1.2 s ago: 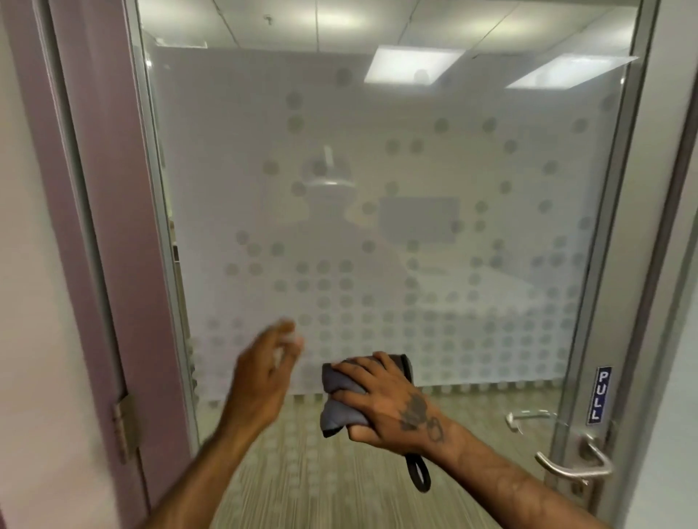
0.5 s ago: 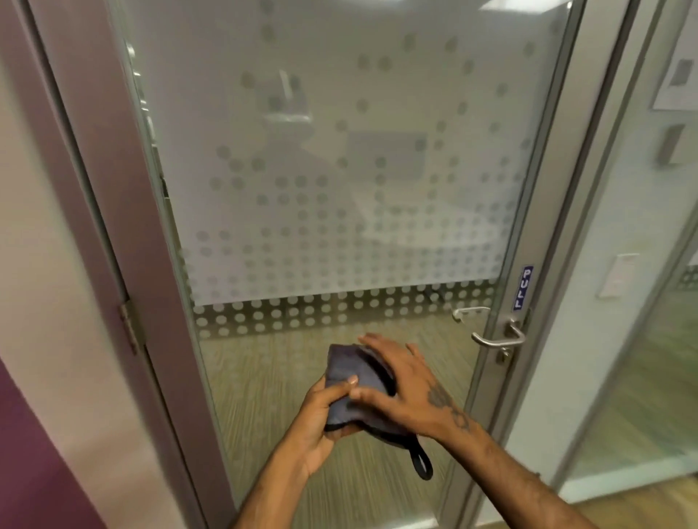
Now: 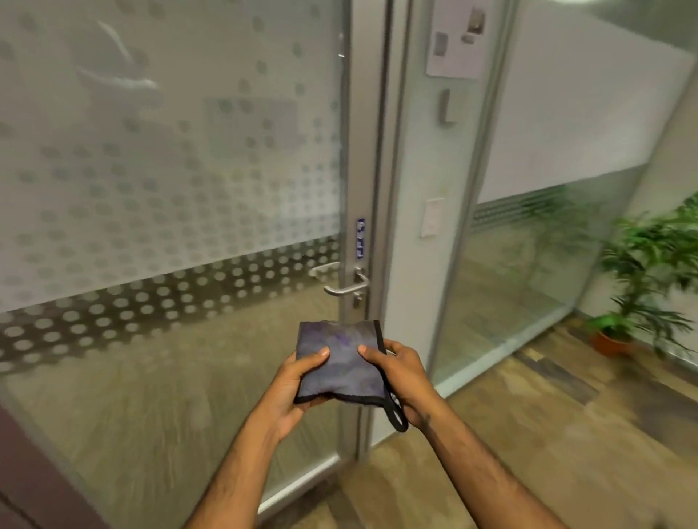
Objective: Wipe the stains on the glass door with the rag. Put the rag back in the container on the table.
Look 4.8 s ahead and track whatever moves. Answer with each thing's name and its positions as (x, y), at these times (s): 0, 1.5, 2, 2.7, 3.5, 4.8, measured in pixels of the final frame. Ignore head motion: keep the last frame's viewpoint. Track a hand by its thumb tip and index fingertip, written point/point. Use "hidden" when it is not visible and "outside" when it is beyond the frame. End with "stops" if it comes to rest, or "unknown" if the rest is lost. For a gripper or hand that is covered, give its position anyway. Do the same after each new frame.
gray rag with black trim: (341, 361) outside hidden hidden hidden hidden
left hand: (331, 355)/(336, 344) outside unknown
right hand: (359, 352)/(360, 347) outside unknown

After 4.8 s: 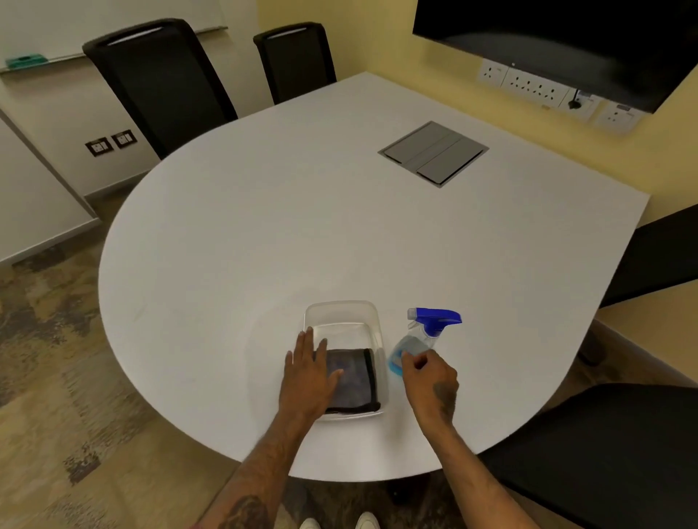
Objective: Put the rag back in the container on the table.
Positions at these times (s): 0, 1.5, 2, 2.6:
spray bottle with blue nozzle: (417, 341) (343, 302) (340, 308) (334, 313)
left hand: (343, 364)/(320, 333) (341, 376)/(317, 347) (342, 376)/(319, 354) (327, 372)/(305, 338)
right hand: (407, 353)/(414, 361) (330, 290)/(348, 280) (326, 302)/(344, 288) (329, 321)/(356, 300)

